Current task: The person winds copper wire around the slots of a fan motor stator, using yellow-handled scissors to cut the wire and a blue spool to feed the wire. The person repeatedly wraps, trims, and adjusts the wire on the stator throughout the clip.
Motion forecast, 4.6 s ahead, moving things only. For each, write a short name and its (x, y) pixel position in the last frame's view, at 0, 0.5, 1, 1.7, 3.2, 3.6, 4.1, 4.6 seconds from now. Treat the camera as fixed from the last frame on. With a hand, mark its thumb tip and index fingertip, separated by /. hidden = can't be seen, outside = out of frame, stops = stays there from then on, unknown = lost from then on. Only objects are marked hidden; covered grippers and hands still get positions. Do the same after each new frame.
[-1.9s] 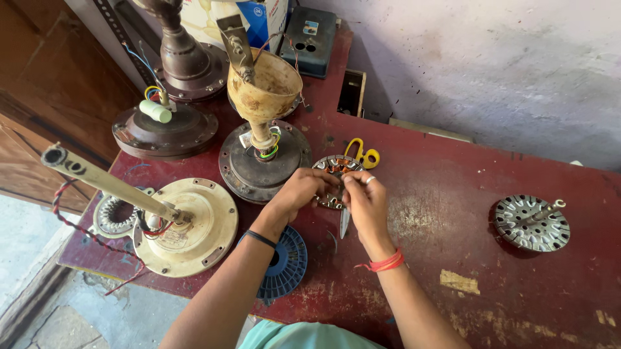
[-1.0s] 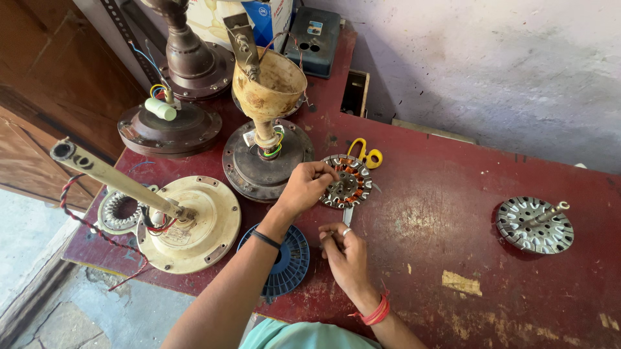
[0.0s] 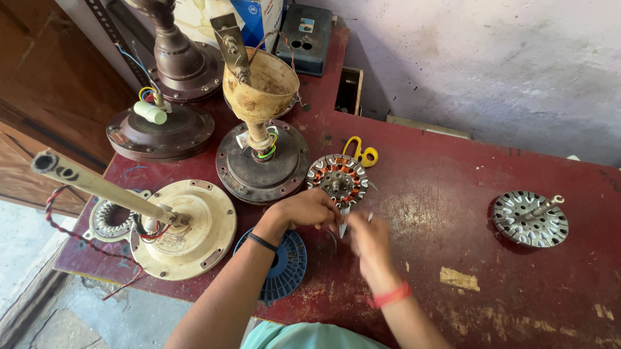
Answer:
thin copper wire strand: (343, 215) (346, 216) (341, 210) (342, 208) (341, 176) (337, 210) (325, 205) (319, 215)
left hand: (332, 220)/(340, 223) (344, 207)/(347, 212) (329, 212)/(339, 213) (335, 235)/(339, 239) (333, 200)/(346, 202) (333, 231)/(340, 239) (324, 169)/(334, 175) (316, 161)/(323, 147)
right hand: (351, 220)/(348, 222) (349, 237)/(343, 235) (348, 214)/(347, 219) (349, 184)/(346, 186) (334, 142)/(336, 143) (339, 201)/(333, 204) (324, 221)/(321, 226) (317, 241)/(315, 244)

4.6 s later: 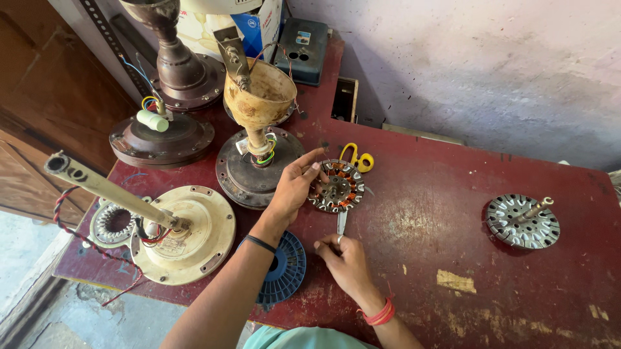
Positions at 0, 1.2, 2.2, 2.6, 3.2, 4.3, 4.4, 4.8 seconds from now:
blue spool of copper wire: (278, 268) (278, 268) (274, 261) (278, 245) (294, 207) (263, 269) stops
thin copper wire strand: (320, 218) (340, 237) (370, 211) stops
left hand: (317, 165)/(324, 152) (331, 222)/(342, 221) (286, 304)/(290, 249) (289, 283)/(287, 213) (299, 257)/(274, 181) (290, 329)/(320, 272) outside/(334, 314) outside/(333, 307)
right hand: (318, 244)/(317, 247) (349, 264)/(344, 265) (297, 316)/(301, 301) (287, 324)/(288, 317) (285, 308)/(289, 308) (361, 246)/(368, 227) stops

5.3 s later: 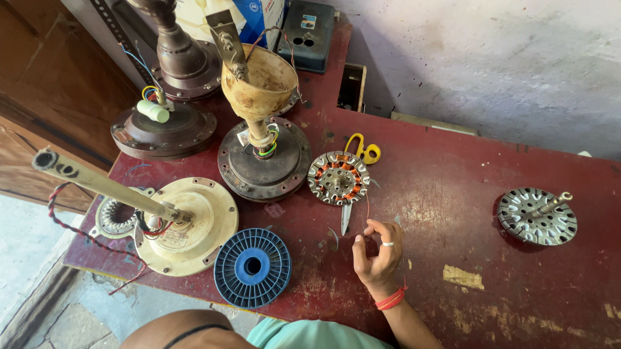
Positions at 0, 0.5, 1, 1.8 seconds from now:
left hand: (291, 326)/(313, 291) (292, 321)/(311, 293) (310, 294)/(326, 278) (332, 158)/(339, 137)
right hand: (363, 237)/(369, 221) (363, 237)/(369, 222) (363, 236)/(370, 223) (380, 225)/(381, 219)

